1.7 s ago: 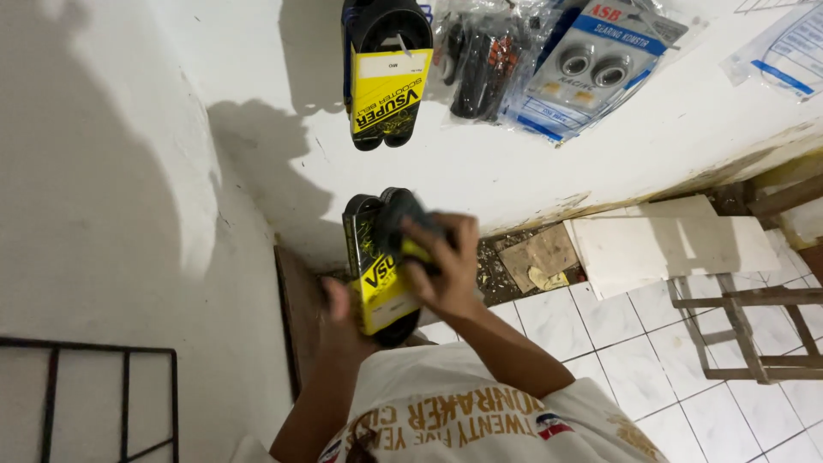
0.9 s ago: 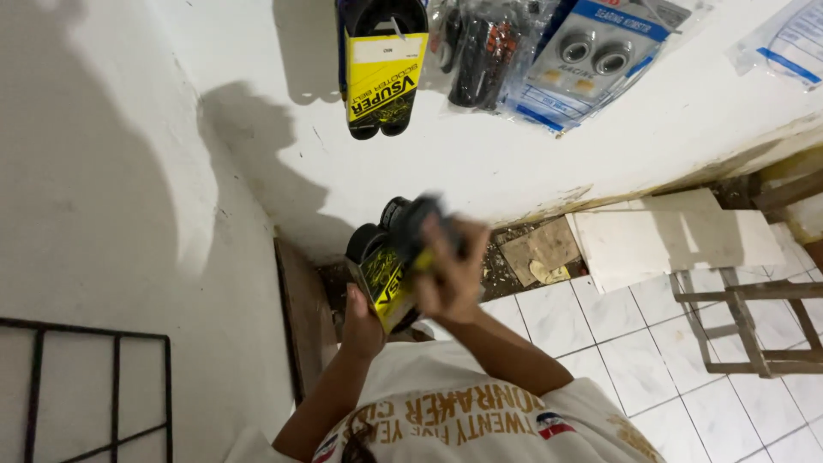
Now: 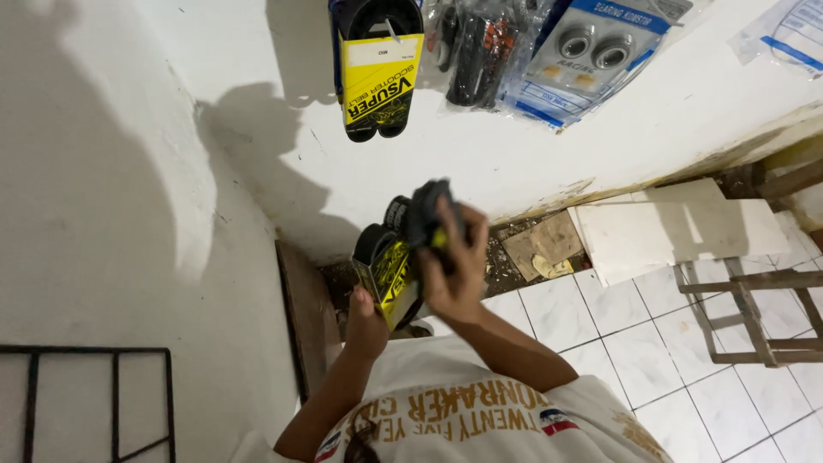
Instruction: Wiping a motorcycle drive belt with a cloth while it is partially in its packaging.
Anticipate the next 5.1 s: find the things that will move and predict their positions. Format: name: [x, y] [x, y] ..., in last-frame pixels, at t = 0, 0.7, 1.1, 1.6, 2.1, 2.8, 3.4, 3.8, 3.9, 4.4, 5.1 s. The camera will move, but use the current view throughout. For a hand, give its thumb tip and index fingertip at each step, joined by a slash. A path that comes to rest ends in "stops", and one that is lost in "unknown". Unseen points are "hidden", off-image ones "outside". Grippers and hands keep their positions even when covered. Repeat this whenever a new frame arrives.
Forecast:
drive belt in yellow-black sleeve: [390, 268] [386, 273] [386, 271] [388, 266] [385, 261] [354, 247] [344, 240] [340, 241] [344, 242] [345, 241] [386, 264]
dark grey and yellow cloth: [433, 221] [417, 243] [409, 251] [424, 216] [432, 218] [376, 310] [401, 259] [402, 261] [376, 293] [379, 301] [402, 247]
left hand: [358, 290]/[391, 274] [359, 290]/[386, 274] [357, 293]/[389, 277] [356, 281]/[379, 267] [352, 287]/[387, 270] [314, 276]/[364, 255] [305, 275]/[362, 242] [301, 275]/[356, 244] [301, 276]/[354, 245] [304, 274]/[358, 248] [345, 276]/[380, 262]
right hand: [422, 251]/[435, 212] [411, 266]/[421, 234] [411, 274]/[413, 242] [412, 259]/[417, 218] [417, 250]/[426, 208] [383, 323]/[367, 307] [413, 284]/[389, 267] [416, 284]/[393, 274] [392, 307]/[372, 306] [394, 310]/[375, 311] [406, 286]/[394, 261]

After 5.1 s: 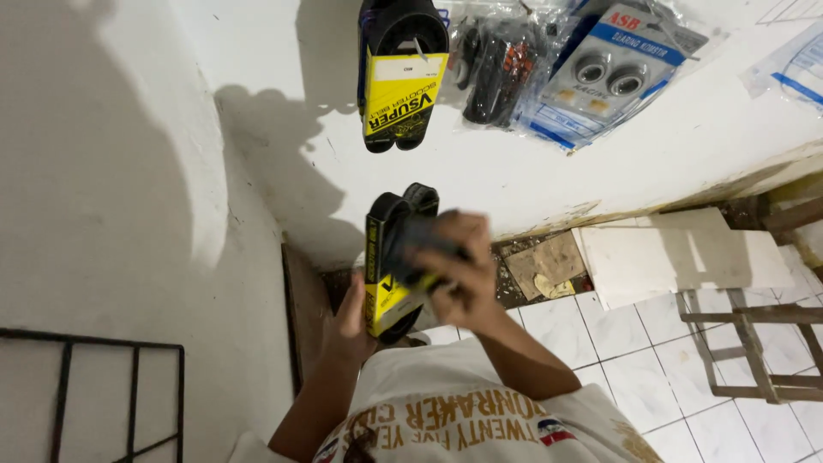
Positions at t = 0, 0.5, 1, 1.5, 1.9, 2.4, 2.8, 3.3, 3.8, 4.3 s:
dark grey and yellow cloth: [418, 251] [425, 253] [409, 281] [404, 297] [417, 285] [425, 280] [435, 258] [434, 261] [417, 289] [431, 291]
right hand: [419, 289]/[409, 264] [428, 290]/[416, 262] [408, 306]/[401, 287] [412, 313]/[397, 294] [426, 305]/[414, 284] [436, 305]/[418, 277] [445, 284]/[431, 253] [444, 290]/[428, 257] [435, 300]/[413, 282] [451, 312]/[424, 287]

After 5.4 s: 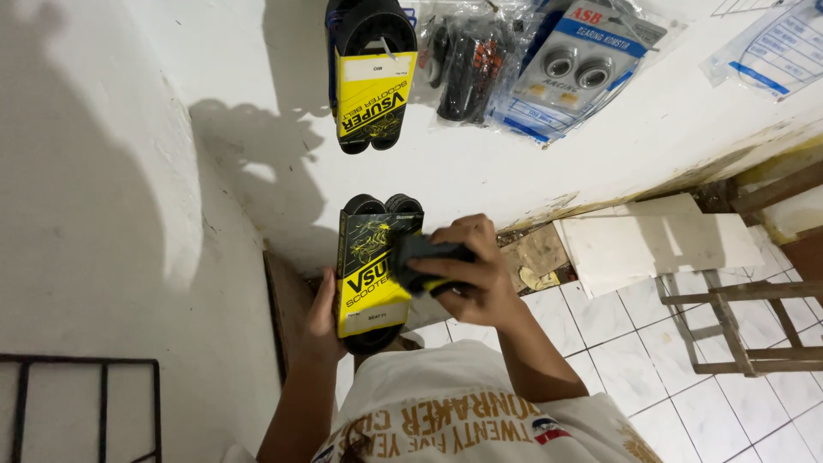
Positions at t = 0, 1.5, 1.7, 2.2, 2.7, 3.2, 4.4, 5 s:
drive belt in yellow-black sleeve: [377, 274] [387, 281] [373, 268] [373, 265] [367, 265] [362, 256] [382, 272] [359, 247]
dark grey and yellow cloth: [424, 262] [449, 244] [421, 293] [405, 289] [405, 291] [399, 288] [406, 268] [394, 309]
left hand: [326, 272]/[366, 261] [338, 277]/[373, 271] [325, 268]/[365, 259] [327, 270]/[369, 257] [321, 268]/[366, 254] [318, 262]/[364, 245] [339, 279]/[379, 267] [316, 259]/[357, 241]
right hand: [442, 285]/[419, 259] [457, 277]/[443, 244] [438, 312]/[415, 287] [427, 306]/[408, 278] [427, 309]/[407, 284] [420, 304]/[401, 278] [421, 287]/[406, 254] [417, 323]/[391, 296]

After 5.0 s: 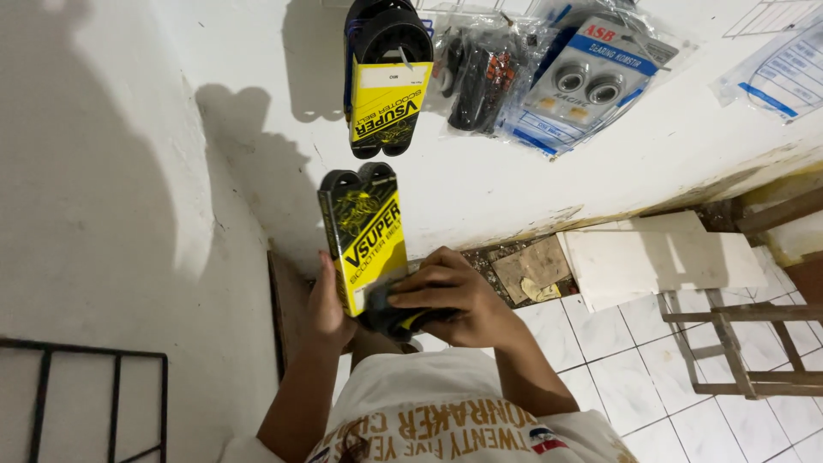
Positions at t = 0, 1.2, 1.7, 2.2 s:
drive belt in yellow-black sleeve: [366, 247] [344, 242] [365, 239] [419, 191]
dark grey and yellow cloth: [400, 311] [424, 250] [444, 260] [456, 242]
left hand: [323, 257]/[364, 242] [314, 262]/[342, 231] [382, 271]/[370, 228] [373, 230]/[363, 205]
right hand: [421, 326]/[397, 297] [445, 268]/[424, 234] [461, 218]/[421, 217] [449, 201]/[436, 179]

